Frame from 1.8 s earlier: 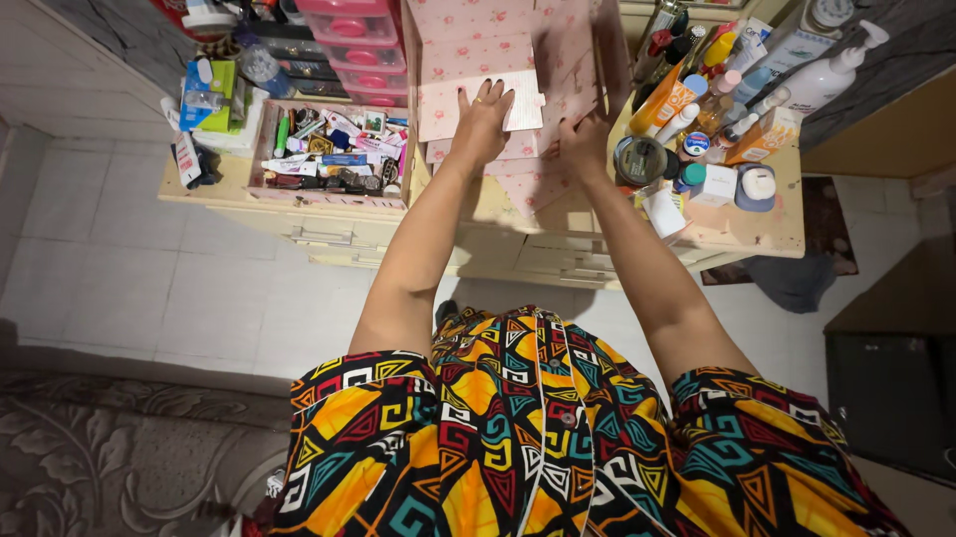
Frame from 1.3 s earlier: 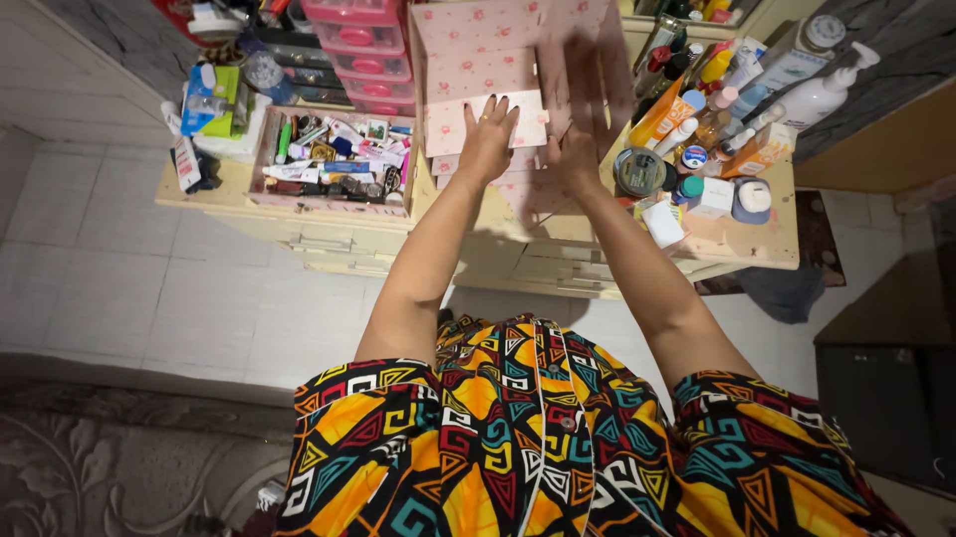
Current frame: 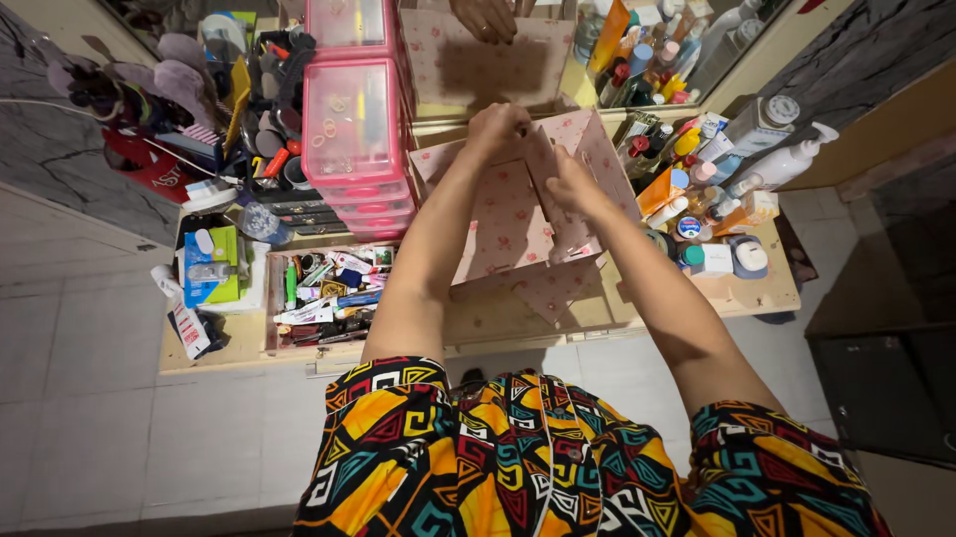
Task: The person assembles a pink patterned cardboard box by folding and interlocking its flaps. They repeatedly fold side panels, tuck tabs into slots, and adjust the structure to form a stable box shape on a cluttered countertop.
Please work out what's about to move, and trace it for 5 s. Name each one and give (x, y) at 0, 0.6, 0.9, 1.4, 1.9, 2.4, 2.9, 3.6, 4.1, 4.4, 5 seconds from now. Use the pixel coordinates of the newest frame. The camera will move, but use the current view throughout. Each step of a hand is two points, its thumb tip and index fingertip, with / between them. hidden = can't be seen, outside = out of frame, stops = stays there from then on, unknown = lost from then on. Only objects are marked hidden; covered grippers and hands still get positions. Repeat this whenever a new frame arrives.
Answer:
pink floral cardboard organizer box: (511, 201) (515, 205) (500, 199) (499, 209) (493, 211) (495, 208) (497, 201) (512, 209) stops
pink floral slotted divider panel: (559, 191) (556, 197) (550, 190) (550, 195) (546, 194) (552, 189) (586, 176) (579, 178) (574, 198) stops
left hand: (523, 131)/(526, 127) (524, 138)/(530, 111) (527, 246)/(528, 210) (516, 245)/(521, 224) (517, 248)/(521, 229) (517, 250)/(522, 227) (526, 228)/(529, 203) (526, 145)/(537, 137) (547, 145)/(564, 151) (556, 150)/(572, 154) (553, 138)/(569, 144)
right hand: (552, 179)/(551, 146) (551, 182)/(553, 146) (546, 174)/(544, 150) (541, 171)/(539, 147) (541, 166)/(540, 171) (555, 152)/(557, 151) (618, 154)/(607, 153) (602, 223)/(598, 217) (585, 248)/(578, 249) (582, 251)/(575, 252) (592, 249)/(588, 244)

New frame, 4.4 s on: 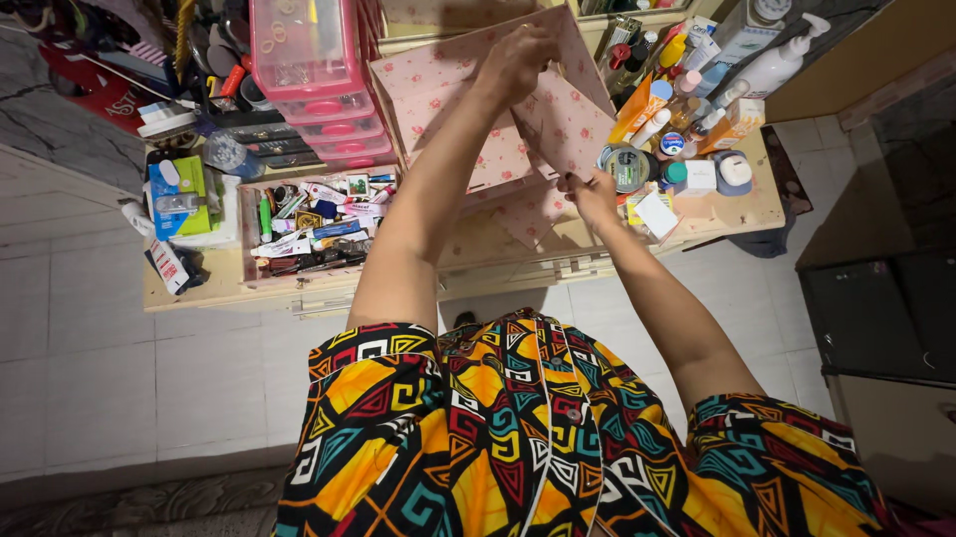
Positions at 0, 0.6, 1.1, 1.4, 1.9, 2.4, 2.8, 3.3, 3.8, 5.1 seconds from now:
pink floral slotted divider panel: (565, 119) (565, 118) (572, 114) (544, 125) (538, 101) (565, 94) (561, 97) (543, 94) (554, 95) (606, 96)
left hand: (536, 57)/(555, 61) (533, 43)/(551, 48) (536, 47)/(544, 40) (487, 93)/(498, 87) (469, 116)/(468, 83) (496, 83)/(505, 36) (500, 76)/(509, 32) (499, 80)/(513, 31) (487, 86)/(495, 65) (522, 109)/(516, 73)
right hand: (570, 175)/(563, 176) (580, 171)/(576, 167) (605, 158)/(600, 154) (604, 172)/(585, 154) (595, 152)/(594, 126) (598, 159)/(596, 138) (575, 160)/(567, 160) (542, 165)/(541, 159) (551, 162)/(550, 165) (601, 163)/(617, 169)

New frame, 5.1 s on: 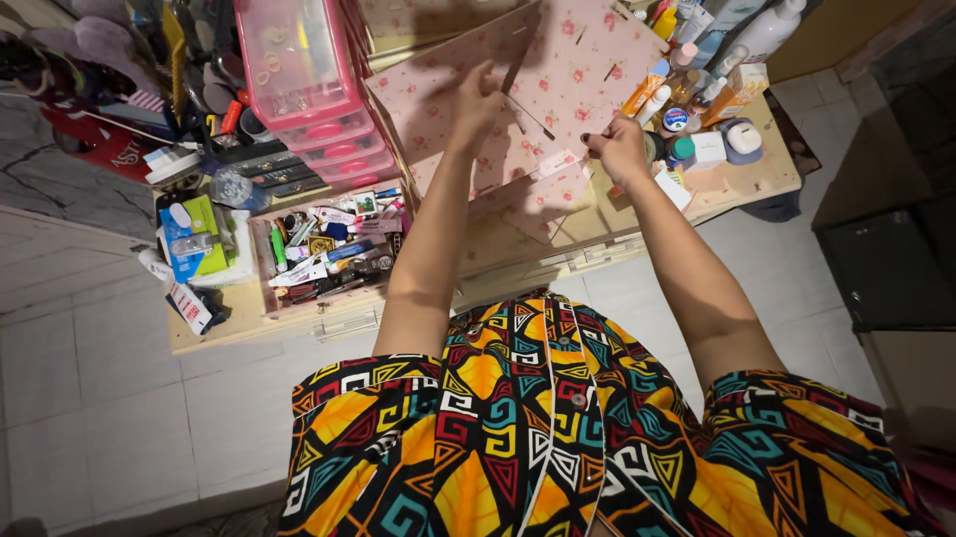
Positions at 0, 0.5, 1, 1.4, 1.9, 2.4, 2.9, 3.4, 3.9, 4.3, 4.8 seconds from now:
pink floral slotted divider panel: (580, 69) (581, 67) (573, 67) (566, 70) (564, 71) (551, 71) (549, 72) (536, 96) (531, 94) (552, 88) (559, 86)
left hand: (500, 93)/(490, 60) (513, 97)/(502, 69) (514, 95)/(506, 63) (512, 85)/(507, 49) (510, 85)/(506, 50) (504, 87)/(499, 46) (508, 70)/(472, 7) (479, 80)/(466, 46) (484, 81)/(477, 64) (557, 37)/(532, 6) (545, 37)/(558, 23)
right hand: (584, 135)/(601, 138) (577, 134)/(592, 136) (579, 135)/(580, 127) (580, 137)/(577, 127) (576, 137)/(576, 129) (557, 140)/(559, 139) (603, 129)/(600, 104) (560, 108)/(576, 105) (549, 102)/(561, 94) (555, 107)/(569, 101) (587, 63)/(587, 32)

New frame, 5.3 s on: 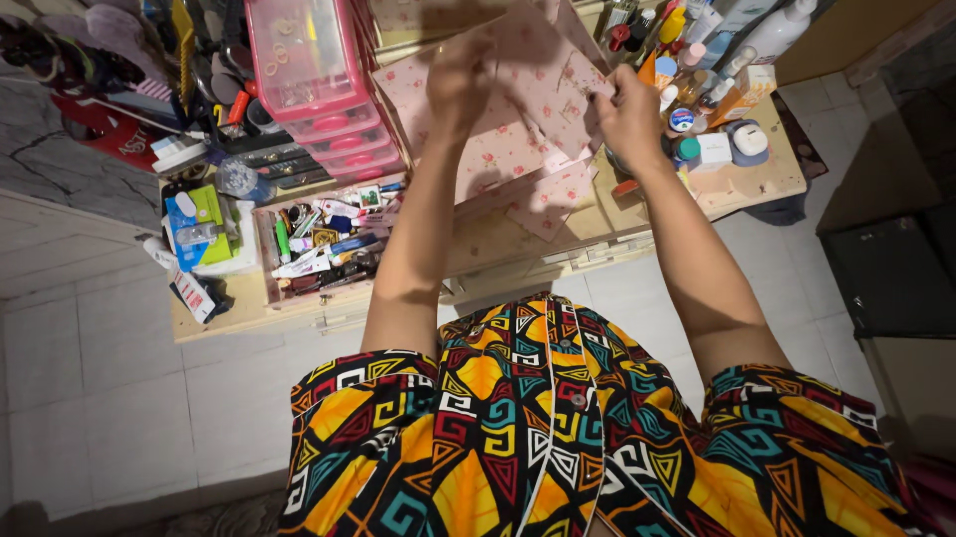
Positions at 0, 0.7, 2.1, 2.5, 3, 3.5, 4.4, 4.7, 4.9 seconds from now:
pink floral cardboard organizer box: (490, 119) (481, 101) (473, 92) (460, 101) (466, 101) (468, 100) (463, 104) (454, 101) (455, 99)
pink floral slotted divider panel: (550, 81) (527, 80) (509, 79) (502, 83) (508, 86) (514, 86) (505, 80) (493, 77) (491, 77)
left hand: (477, 55)/(487, 41) (458, 63)/(455, 18) (491, 147)/(481, 107) (477, 158)/(479, 128) (481, 166)/(490, 136) (490, 159)/(497, 134) (473, 166)/(482, 133) (481, 167)/(477, 161) (474, 156)/(472, 155)
right hand: (597, 95)/(608, 92) (554, 107)/(562, 106) (533, 130)/(534, 101) (524, 137)/(521, 132) (529, 138)/(525, 132) (534, 136)/(534, 140) (511, 122)/(507, 125) (503, 121)/(501, 114) (503, 122)/(498, 120)

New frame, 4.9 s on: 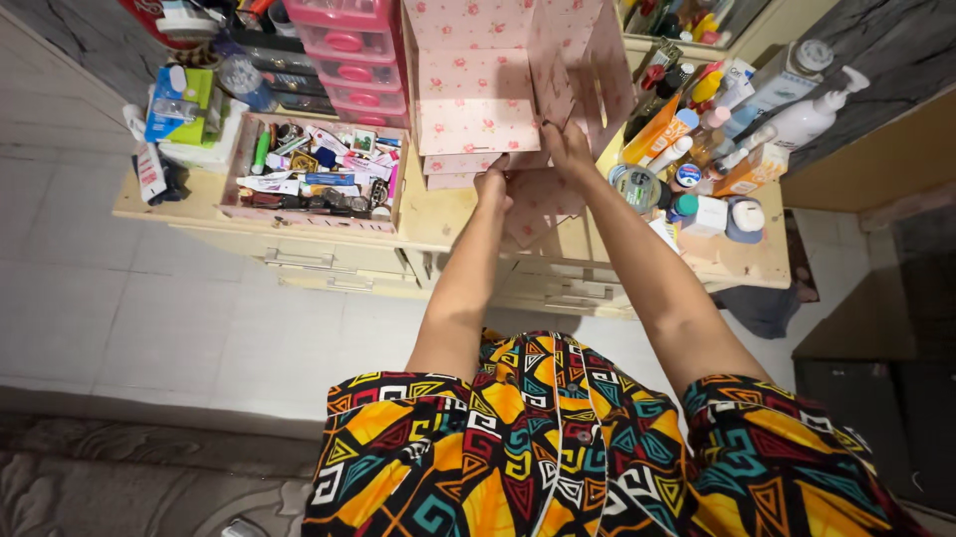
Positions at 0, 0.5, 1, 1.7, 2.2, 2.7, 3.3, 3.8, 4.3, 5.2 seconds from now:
left hand: (506, 149)/(503, 148) (508, 154)/(503, 159) (508, 155)/(500, 161) (507, 154)/(501, 159) (508, 159)/(507, 154) (507, 155)/(506, 149) (507, 152)/(515, 141) (508, 153)/(515, 139) (522, 157)/(534, 148) (515, 182)/(523, 188)
right hand: (547, 126)/(542, 122) (553, 116)/(547, 119) (547, 116)/(541, 117) (542, 143)/(544, 116) (545, 134)/(542, 120) (536, 147)/(534, 126) (536, 146)/(536, 132) (540, 146)/(538, 128) (554, 141)/(544, 112) (546, 149)/(540, 137)

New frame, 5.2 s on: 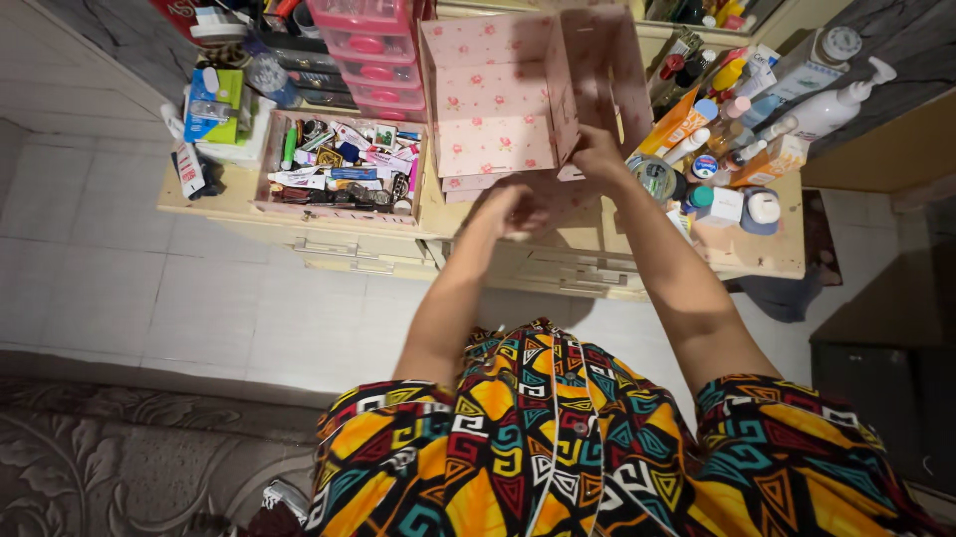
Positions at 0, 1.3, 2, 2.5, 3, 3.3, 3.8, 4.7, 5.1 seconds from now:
pink floral cardboard organizer box: (530, 101) (533, 107) (541, 138) (541, 138) (552, 126) (560, 132) (536, 151) (530, 171) (535, 166)
pink floral slotted divider panel: (562, 95) (560, 98) (587, 124) (587, 124) (587, 124) (587, 124) (566, 144) (558, 167) (564, 164)
left hand: (528, 184)/(536, 190) (439, 127)/(429, 105) (368, 62)/(370, 51) (340, 38)/(342, 28) (551, 47)/(568, 5) (565, 61)/(569, 49) (551, 66)/(544, 59) (557, 106)/(535, 68) (563, 99)/(558, 73)
right hand: (560, 150)/(554, 138) (563, 147)/(554, 136) outside outside outside (612, 22)/(605, 17) (564, 49)/(550, 53) (565, 72)/(549, 78) (572, 71)/(554, 71)

